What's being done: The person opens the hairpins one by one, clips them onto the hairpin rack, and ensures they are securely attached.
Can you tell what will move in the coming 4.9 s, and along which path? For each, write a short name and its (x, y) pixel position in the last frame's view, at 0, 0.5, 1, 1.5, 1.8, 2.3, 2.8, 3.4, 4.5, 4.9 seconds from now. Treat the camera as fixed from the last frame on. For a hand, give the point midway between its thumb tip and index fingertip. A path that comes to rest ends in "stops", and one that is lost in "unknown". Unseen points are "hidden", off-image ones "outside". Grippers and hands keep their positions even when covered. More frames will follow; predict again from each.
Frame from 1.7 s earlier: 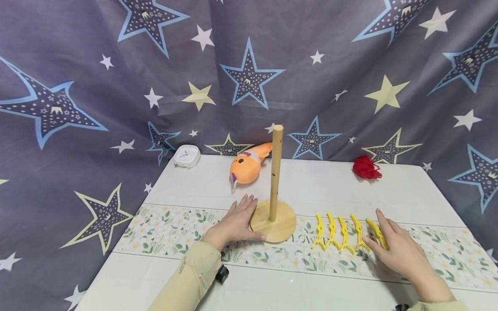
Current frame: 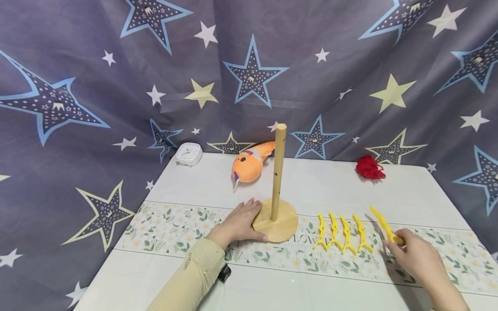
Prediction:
yellow hair clip: (384, 225) (377, 215) (355, 210) (340, 209) (331, 211) (315, 207) (295, 205) (281, 206) stops
right hand: (384, 237) (378, 229) (361, 219) (348, 216) (338, 217) (322, 213) (304, 210) (289, 208) (285, 206) (299, 206)

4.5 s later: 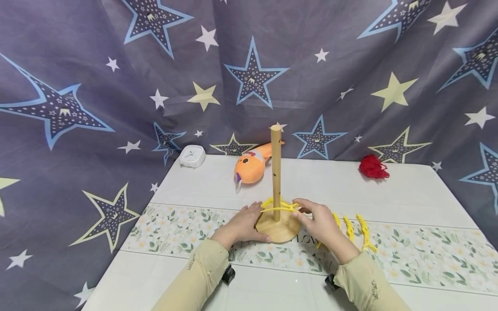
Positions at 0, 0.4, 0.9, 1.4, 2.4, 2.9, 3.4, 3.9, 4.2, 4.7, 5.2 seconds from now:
yellow hair clip: (365, 233) (365, 233) (365, 233) (365, 233) (364, 231) (365, 227) (369, 215) (356, 203) (345, 203) (331, 201) (318, 199)
right hand: (287, 206) (301, 206) (336, 216) (359, 228) (363, 248) (370, 241) (375, 228) (365, 214) (357, 210) (343, 206) (330, 203)

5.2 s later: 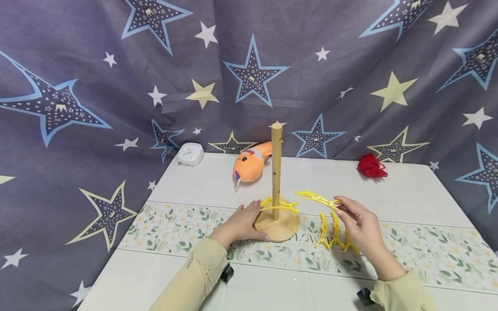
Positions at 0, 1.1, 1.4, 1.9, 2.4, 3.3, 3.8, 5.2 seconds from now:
yellow hair clip: (317, 199) (284, 198) (281, 198) stops
yellow hair clip: (349, 238) (349, 238) (349, 238) (349, 238) (349, 238) (349, 238) (349, 233) (355, 221)
right hand: (330, 203) (295, 198) (292, 198) (291, 200) (293, 200) (339, 221) (343, 243) (351, 236)

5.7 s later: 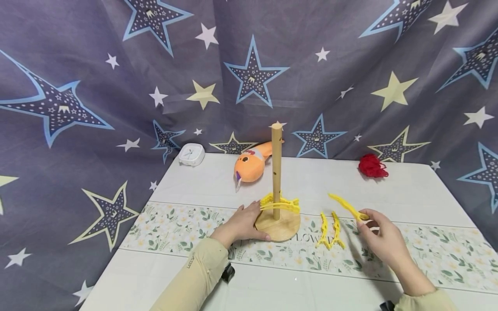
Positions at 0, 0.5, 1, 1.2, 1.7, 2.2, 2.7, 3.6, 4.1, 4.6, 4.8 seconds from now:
yellow hair clip: (348, 206) (337, 199) (322, 194) (313, 194) (293, 194) (283, 195) (280, 198) stops
right hand: (351, 215) (345, 207) (332, 200) (323, 199) (302, 197) (292, 197) (290, 198) (312, 201) (330, 222) (332, 240) (335, 241)

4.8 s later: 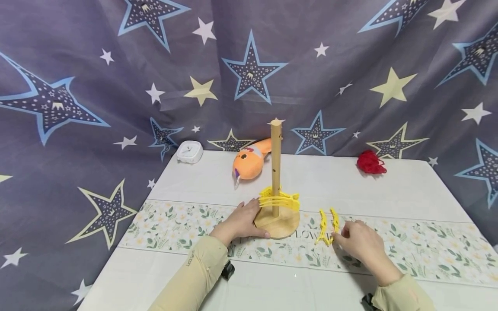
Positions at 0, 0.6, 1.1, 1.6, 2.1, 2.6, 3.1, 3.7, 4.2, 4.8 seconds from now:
yellow hair clip: (336, 225) (337, 223) (340, 215) (336, 201) (326, 191) (310, 192) (292, 189) (279, 189) stops
right hand: (334, 237) (335, 241) (340, 229) (338, 212) (335, 200) (322, 198) (301, 191) (289, 192) (291, 190) (312, 197)

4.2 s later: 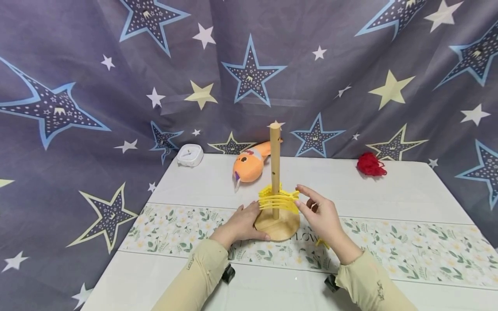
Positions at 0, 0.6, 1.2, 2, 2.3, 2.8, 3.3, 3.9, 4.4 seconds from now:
yellow hair clip: (321, 242) (321, 242) (321, 242) (323, 224) (322, 222) (327, 208) (326, 199) (320, 190) (302, 189)
right hand: (291, 193) (311, 199) (319, 221) (319, 241) (326, 235) (336, 217) (339, 200) (331, 193) (311, 191)

